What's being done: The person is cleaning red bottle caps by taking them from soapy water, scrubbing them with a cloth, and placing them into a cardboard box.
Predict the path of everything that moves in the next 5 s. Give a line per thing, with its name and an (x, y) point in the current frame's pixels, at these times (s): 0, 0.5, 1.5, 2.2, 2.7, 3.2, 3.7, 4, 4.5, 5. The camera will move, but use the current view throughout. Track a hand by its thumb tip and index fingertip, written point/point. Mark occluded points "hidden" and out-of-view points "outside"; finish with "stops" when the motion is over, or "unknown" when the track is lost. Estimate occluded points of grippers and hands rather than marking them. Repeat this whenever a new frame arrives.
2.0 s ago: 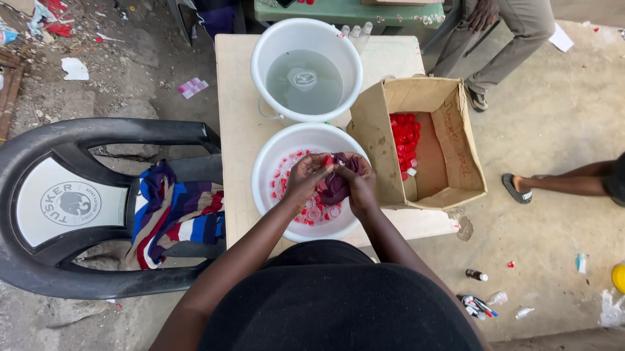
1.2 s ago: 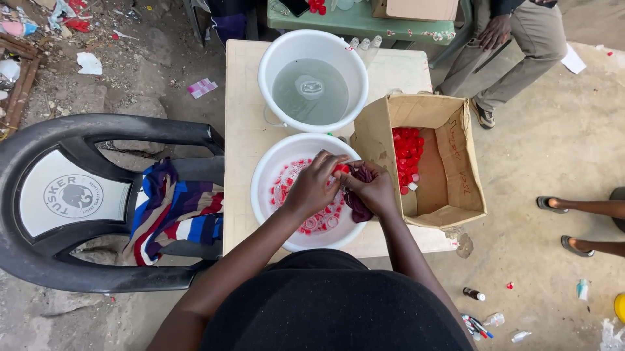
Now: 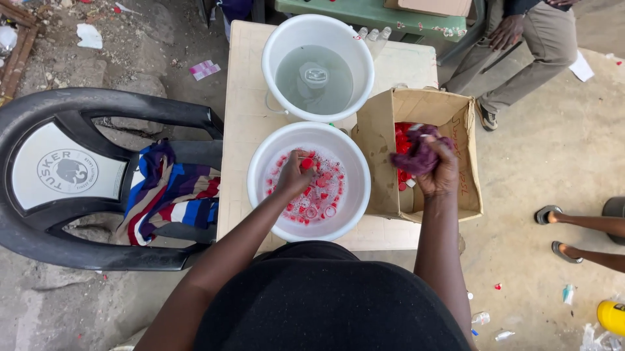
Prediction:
maroon cloth: (418, 154) (331, 181) (333, 186) (334, 209) (379, 208) (409, 162) (415, 148) (421, 153) (335, 177) (332, 186)
red bottle cap: (308, 164) (313, 170) (317, 179) (332, 173) (380, 176) hidden hidden hidden hidden hidden
handful of red bottle caps: hidden hidden hidden hidden hidden hidden (322, 155) (313, 152) (315, 161) (319, 168)
left hand: (315, 167)/(308, 156) (315, 164)/(316, 171) (328, 180)/(329, 167) (332, 182)/(332, 167) (344, 197)/(349, 176) (317, 193)/(320, 181) (333, 157)/(327, 149) (309, 135)/(323, 148) (330, 168)/(328, 158) (328, 171)/(322, 149)
right hand: (424, 132)/(432, 137) (320, 179)/(321, 168) (326, 182)/(337, 160) (333, 188)/(337, 177) (376, 181)/(382, 180) (416, 139)/(424, 147) (421, 131)/(424, 135) (428, 133)/(433, 138) (335, 151)/(338, 144) (339, 158)/(338, 159)

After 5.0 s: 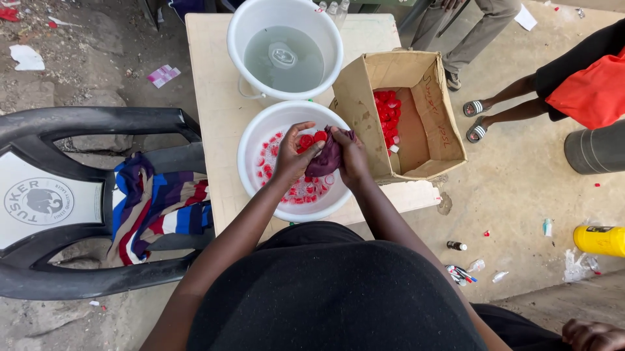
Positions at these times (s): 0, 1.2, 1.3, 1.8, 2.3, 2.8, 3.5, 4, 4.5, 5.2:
maroon cloth: (327, 155) (340, 147) (336, 156) (345, 172) (402, 125) (378, 116) (351, 124) (322, 152) (320, 158) (320, 145)
handful of red bottle caps: (311, 140) (316, 130) (318, 134) (316, 146) (407, 91) hidden hidden hidden hidden hidden
handful of red bottle caps: hidden hidden hidden hidden hidden (295, 149) (301, 145) (303, 164) (302, 165) (309, 119)
left hand: (320, 141)/(310, 122) (329, 131)/(319, 121) (336, 137)/(324, 127) (333, 148)/(326, 140) (324, 139)/(318, 136) (295, 134)/(299, 151) (299, 129)/(305, 135) (314, 141)/(314, 145) (307, 144)/(305, 148) (307, 108)/(310, 110)
right hand: (329, 126)/(328, 128) (353, 126)/(353, 122) (338, 131)/(338, 123) (326, 147)/(331, 148) (399, 91)/(400, 101) (376, 88)/(384, 102) (334, 118)/(335, 104) (315, 133)/(316, 132) (308, 155)/(313, 145) (309, 136)/(315, 122)

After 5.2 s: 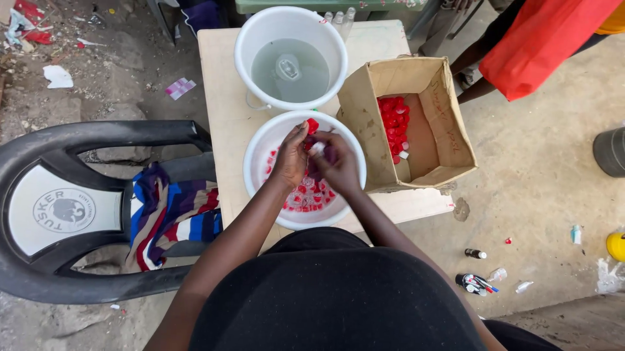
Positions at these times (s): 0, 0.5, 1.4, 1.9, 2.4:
maroon cloth: (321, 156) (333, 157) (346, 151) (341, 163) (378, 145)
handful of red bottle caps: (311, 131) (315, 132) (319, 138) (313, 137) (356, 124)
left hand: (308, 120)/(312, 122) (302, 127)/(309, 125) (320, 133)/(323, 130) (327, 144)/(323, 125) (350, 145)/(364, 100)
right hand: (311, 148)/(316, 133) (327, 144)/(336, 133) (345, 136)/(352, 126) (336, 142)/(337, 130) (355, 133)/(363, 112)

